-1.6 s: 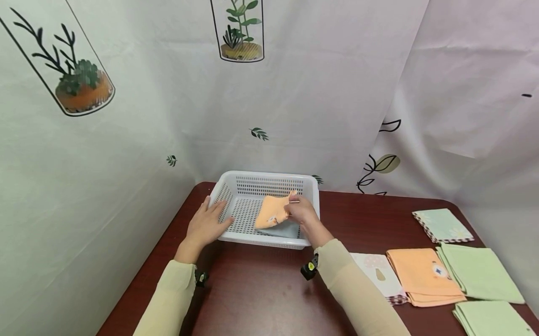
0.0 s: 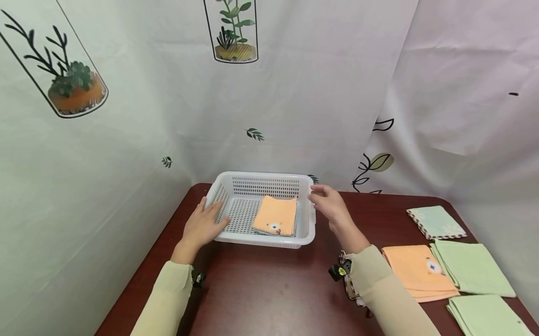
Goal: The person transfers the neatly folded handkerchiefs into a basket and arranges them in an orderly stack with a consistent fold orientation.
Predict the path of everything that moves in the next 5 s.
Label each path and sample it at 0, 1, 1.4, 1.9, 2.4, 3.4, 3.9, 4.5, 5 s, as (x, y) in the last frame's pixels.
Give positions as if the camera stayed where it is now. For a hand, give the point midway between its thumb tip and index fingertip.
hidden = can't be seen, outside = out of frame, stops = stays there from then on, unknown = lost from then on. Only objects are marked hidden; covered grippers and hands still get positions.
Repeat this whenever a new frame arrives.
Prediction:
right hand: (308, 192) (333, 195) (343, 198) (356, 205) (365, 216) (381, 236) (384, 244) (384, 254) (380, 260)

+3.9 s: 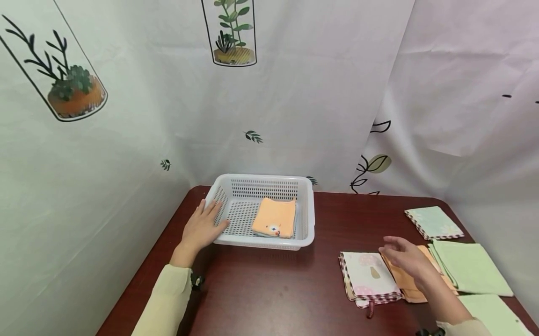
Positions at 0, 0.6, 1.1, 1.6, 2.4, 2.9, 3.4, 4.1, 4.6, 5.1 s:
right hand: (383, 245) (383, 254) (379, 261) (377, 264) (374, 274) (376, 276) (374, 269) (372, 261) (372, 257) (373, 253)

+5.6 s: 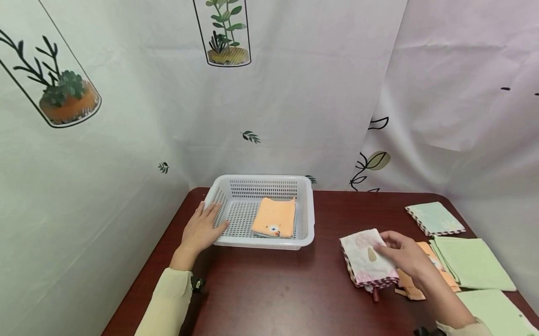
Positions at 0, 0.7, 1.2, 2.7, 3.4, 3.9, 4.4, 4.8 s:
white and pink handkerchief with checkered trim: (368, 259) (368, 250) (366, 243) (358, 225) (351, 215) (345, 209) (340, 204) (333, 199)
right hand: (373, 246) (375, 237) (373, 230) (365, 213) (358, 203) (352, 196) (348, 193) (342, 189)

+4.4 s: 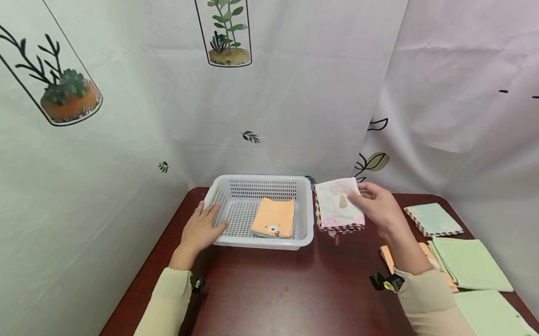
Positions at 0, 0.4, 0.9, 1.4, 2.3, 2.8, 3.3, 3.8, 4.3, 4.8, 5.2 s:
white and pink handkerchief with checkered trim: (339, 204) (333, 200) (318, 195) (307, 190) (294, 190) (288, 192) (282, 193) (276, 196) (270, 198) (264, 201) (262, 205)
right hand: (348, 193) (342, 190) (326, 184) (315, 179) (301, 180) (294, 183) (288, 184) (282, 187) (276, 190) (269, 193) (266, 197)

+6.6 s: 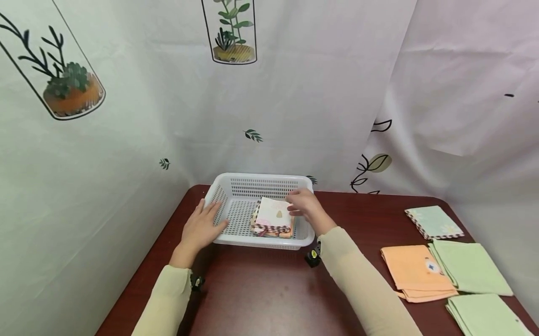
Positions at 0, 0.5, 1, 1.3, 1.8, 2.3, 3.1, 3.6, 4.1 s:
right hand: (284, 199) (290, 195) (299, 195) (305, 195) (315, 196) (329, 201) (356, 208) (372, 215) (387, 221)

